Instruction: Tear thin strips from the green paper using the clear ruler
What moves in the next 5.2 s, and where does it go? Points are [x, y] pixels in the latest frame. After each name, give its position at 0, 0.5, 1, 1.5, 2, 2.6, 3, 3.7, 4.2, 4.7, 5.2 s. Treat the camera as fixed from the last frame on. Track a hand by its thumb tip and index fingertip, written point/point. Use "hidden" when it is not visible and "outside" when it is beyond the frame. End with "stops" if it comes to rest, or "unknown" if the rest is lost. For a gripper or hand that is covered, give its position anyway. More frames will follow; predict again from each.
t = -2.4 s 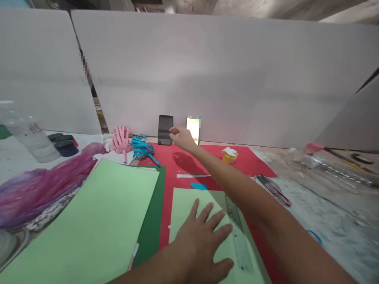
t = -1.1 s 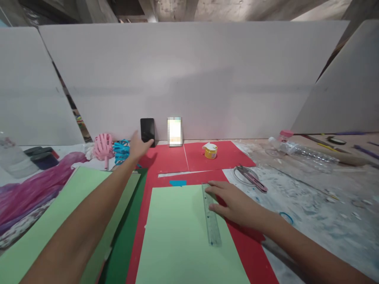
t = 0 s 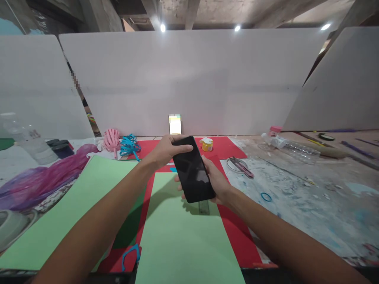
black smartphone: [192, 170] [189, 183] [189, 188] [187, 190] [185, 189] [186, 169] [209, 114] [227, 126] stops
clear plastic ruler: [204, 207] [204, 207] [204, 207] [204, 207] [204, 207] [204, 207] [204, 207] [204, 207] [204, 207] [204, 195] [202, 197]
left hand: [193, 150]/[193, 147] [165, 141]/[191, 148] [160, 144]/[192, 151] [161, 145]/[190, 154] [159, 145]/[187, 154] [171, 153]/[170, 151] [186, 176]/[188, 168] [188, 186]/[190, 179] [188, 186]/[191, 178] [192, 186]/[196, 177] [203, 204]/[200, 182]
right hand: [199, 158]/[178, 170] [200, 166]/[174, 185] [199, 169]/[171, 190] [197, 171]/[169, 194] [195, 172]/[169, 193] [200, 160]/[184, 164] [216, 112]/[219, 112] [231, 121]/[230, 121] unknown

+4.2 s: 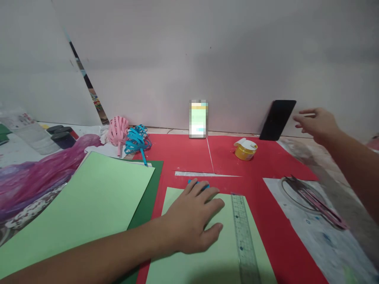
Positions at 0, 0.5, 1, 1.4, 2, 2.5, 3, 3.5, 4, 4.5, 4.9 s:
clear plastic ruler: [244, 237] [238, 229] [232, 229] [232, 229] [235, 229] [235, 231] [238, 230] stops
light green paper sheet: [208, 241] [208, 241] [193, 245] [194, 244] [194, 243] [193, 243] [196, 248] [197, 247] [198, 247] [198, 243] [200, 245]
left hand: [222, 229]/[224, 210] [232, 235]/[238, 215] outside/[243, 222] outside/[241, 223] outside/[249, 224] outside/[246, 216] stops

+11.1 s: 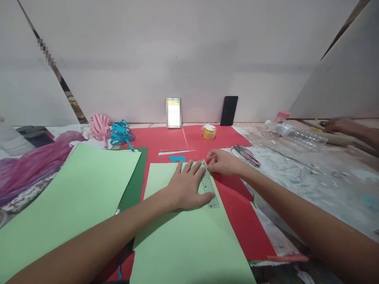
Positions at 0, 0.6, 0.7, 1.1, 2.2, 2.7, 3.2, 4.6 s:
clear plastic ruler: [208, 185] [209, 185] [208, 184] [209, 185] [208, 187] [208, 184] [209, 185] [210, 205]
light green paper sheet: [186, 218] [186, 218] [186, 218] [186, 219] [187, 220] [187, 219] [187, 219] [187, 230]
left hand: [216, 195]/[208, 170] [216, 195]/[207, 170] [217, 195]/[207, 171] [218, 195]/[206, 170] [218, 195]/[207, 169] [217, 195]/[206, 171] [217, 195]/[206, 171] [221, 219]/[209, 184]
right hand: [211, 170]/[209, 162] [214, 174]/[210, 167] [213, 175]/[209, 167] [217, 179]/[212, 170] [218, 187]/[211, 178] [220, 191]/[216, 181] [218, 193]/[216, 182] [222, 197]/[219, 184]

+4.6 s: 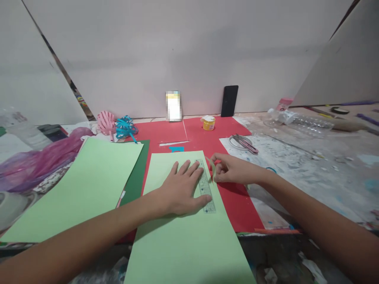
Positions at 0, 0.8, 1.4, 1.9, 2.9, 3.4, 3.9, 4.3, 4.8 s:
clear plastic ruler: [205, 187] [207, 179] [210, 181] [210, 182] [211, 182] [211, 182] [211, 182] [205, 175] [202, 179]
light green paper sheet: [183, 207] [182, 191] [183, 193] [184, 193] [184, 193] [184, 193] [184, 193] [179, 184] [176, 184]
left hand: [213, 198]/[205, 169] [214, 189]/[208, 164] [217, 191]/[210, 166] unknown
right hand: [216, 180]/[214, 169] [215, 170]/[213, 162] [215, 174]/[213, 164] [215, 176]/[214, 165] [216, 178]/[212, 168] [217, 178]/[212, 168] [216, 178]/[211, 168] [210, 171]/[205, 163] [208, 166]/[204, 161]

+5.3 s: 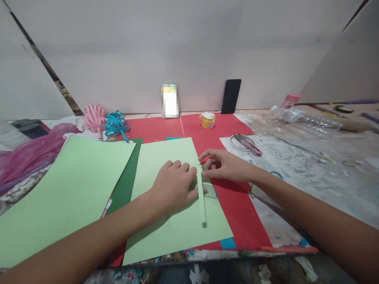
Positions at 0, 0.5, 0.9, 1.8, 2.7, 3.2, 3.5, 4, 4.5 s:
clear plastic ruler: [207, 189] [206, 187] [205, 184] [207, 184] [206, 184] [208, 199] stops
light green paper sheet: [173, 194] [172, 193] [172, 192] [173, 193] [172, 192] [172, 193] [172, 191] [178, 187] [173, 189]
left hand: [204, 190]/[192, 182] [203, 190]/[200, 185] [203, 189]/[202, 186] [203, 189]/[202, 186] [204, 189]/[202, 187] [186, 192]/[205, 193] [189, 183]/[190, 176] [208, 190]/[194, 166] [205, 191]/[192, 163]
right hand: [205, 175]/[200, 164] [208, 172]/[203, 166] [208, 174]/[202, 167] [215, 176]/[201, 171] [212, 176]/[201, 171] [206, 170]/[204, 171] [205, 169]/[205, 172] [205, 170]/[204, 171] [206, 170]/[201, 170]

